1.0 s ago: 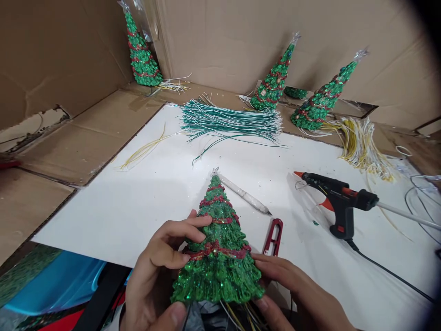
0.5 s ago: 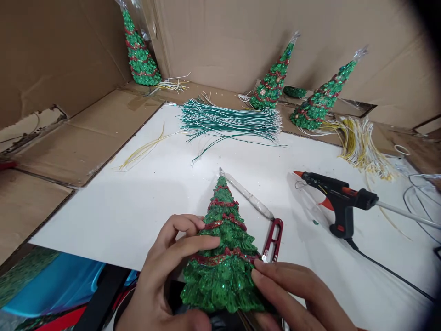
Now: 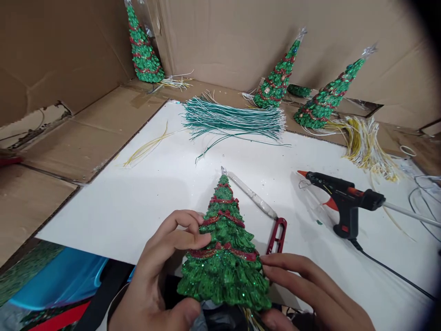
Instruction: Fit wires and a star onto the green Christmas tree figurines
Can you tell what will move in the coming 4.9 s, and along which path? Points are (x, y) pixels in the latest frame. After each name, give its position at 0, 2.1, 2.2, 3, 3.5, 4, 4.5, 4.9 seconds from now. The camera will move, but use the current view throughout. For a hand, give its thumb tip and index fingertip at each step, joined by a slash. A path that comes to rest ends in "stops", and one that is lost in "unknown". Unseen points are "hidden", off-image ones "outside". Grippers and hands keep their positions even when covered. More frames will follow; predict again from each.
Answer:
green Christmas tree figurine with red garland: (224, 251) (231, 243) stops
yellow and white wire pair with LED: hidden hidden (271, 64) (253, 140) (256, 123) (249, 116) (250, 123) (252, 116)

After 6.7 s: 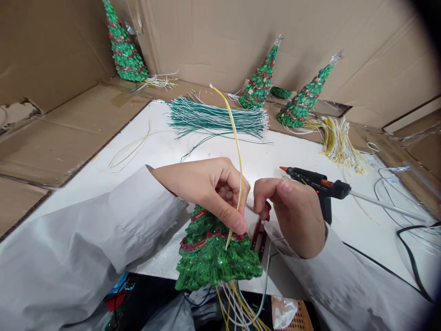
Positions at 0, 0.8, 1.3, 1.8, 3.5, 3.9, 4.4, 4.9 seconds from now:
green Christmas tree figurine with red garland: (215, 244) (215, 244) (214, 256) (210, 260) (214, 256) (214, 255) (218, 253) (223, 249)
yellow and white wire pair with LED: (238, 154) (212, 129) (208, 130) (230, 129) (205, 174) (208, 183) (212, 174) (221, 174)
left hand: (249, 237)/(236, 230) (240, 242)/(218, 222) (242, 266)/(217, 228) (248, 286)/(225, 231) (229, 266)/(218, 245) (227, 282)/(219, 242) (241, 269)/(244, 238) (255, 240)/(236, 228)
right hand: (277, 179)/(258, 215) (333, 200)/(300, 244) unknown

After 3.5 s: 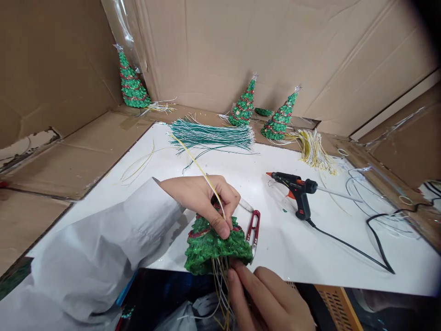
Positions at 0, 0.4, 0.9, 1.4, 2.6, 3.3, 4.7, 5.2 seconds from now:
green Christmas tree figurine with red garland: (216, 239) (216, 238) (219, 235) (223, 233) (228, 237) (229, 239) (219, 232) (217, 234)
yellow and white wire pair with LED: (206, 178) (208, 186) (211, 178) (218, 179) (237, 209) (240, 213) (227, 223) (225, 230)
left hand: (227, 243)/(218, 229) (226, 251)/(219, 228) (235, 240)/(238, 224) (244, 221)/(232, 218) (244, 203)/(239, 202) (257, 238)/(258, 234) (230, 224)/(228, 224) (230, 232)/(227, 233)
right hand: (235, 278)/(228, 268) (222, 264)/(209, 265) (230, 247)/(221, 267) (233, 249)/(229, 259) (248, 324)/(240, 315) (259, 263)/(262, 265) (249, 250)/(247, 240) (278, 302)/(264, 261)

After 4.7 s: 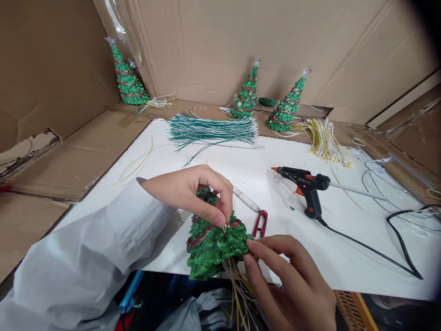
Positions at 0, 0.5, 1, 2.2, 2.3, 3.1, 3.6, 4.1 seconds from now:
green Christmas tree figurine with red garland: (216, 238) (213, 240) (207, 239) (200, 240) stops
yellow and white wire pair with LED: (225, 227) (224, 233) (217, 233) hidden hidden hidden hidden hidden
black and orange hot glue gun: (306, 183) (306, 183) (305, 181) (299, 274) (293, 274) (283, 280) (289, 283) hidden
left hand: (228, 228)/(227, 228) (229, 236)/(226, 237) (220, 239)/(217, 232) (230, 217)/(233, 214) (229, 217)/(234, 214) (230, 216)/(234, 215) (230, 216)/(234, 216) (230, 212)/(234, 210)
right hand: (251, 254)/(248, 245) (284, 315)/(267, 268) (295, 196)/(299, 193) (286, 246)/(291, 256) (283, 245)/(292, 258) (292, 279)/(294, 261) (288, 243)/(294, 263) unknown

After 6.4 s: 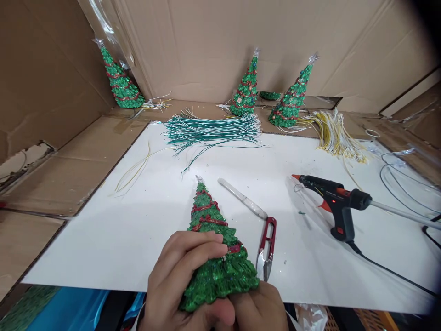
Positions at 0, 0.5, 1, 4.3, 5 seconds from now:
green Christmas tree figurine with red garland: (214, 250) (210, 252) (214, 249) (206, 248) (203, 252)
left hand: (239, 317)/(227, 251) (234, 316)/(222, 249) (241, 310)/(229, 252) (218, 269)/(218, 260) (207, 275)/(210, 265)

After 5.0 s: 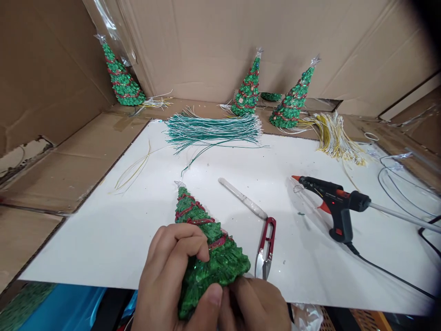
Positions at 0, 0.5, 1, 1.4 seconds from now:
green Christmas tree figurine with red garland: (204, 250) (198, 250) (220, 229) (220, 234)
left hand: (209, 273)/(211, 262) (192, 278)/(195, 271) (187, 254)/(196, 244) (184, 256)/(191, 245)
right hand: (227, 283)/(224, 302) (234, 274)/(232, 252) (246, 257)/(247, 234) (264, 285)/(261, 239)

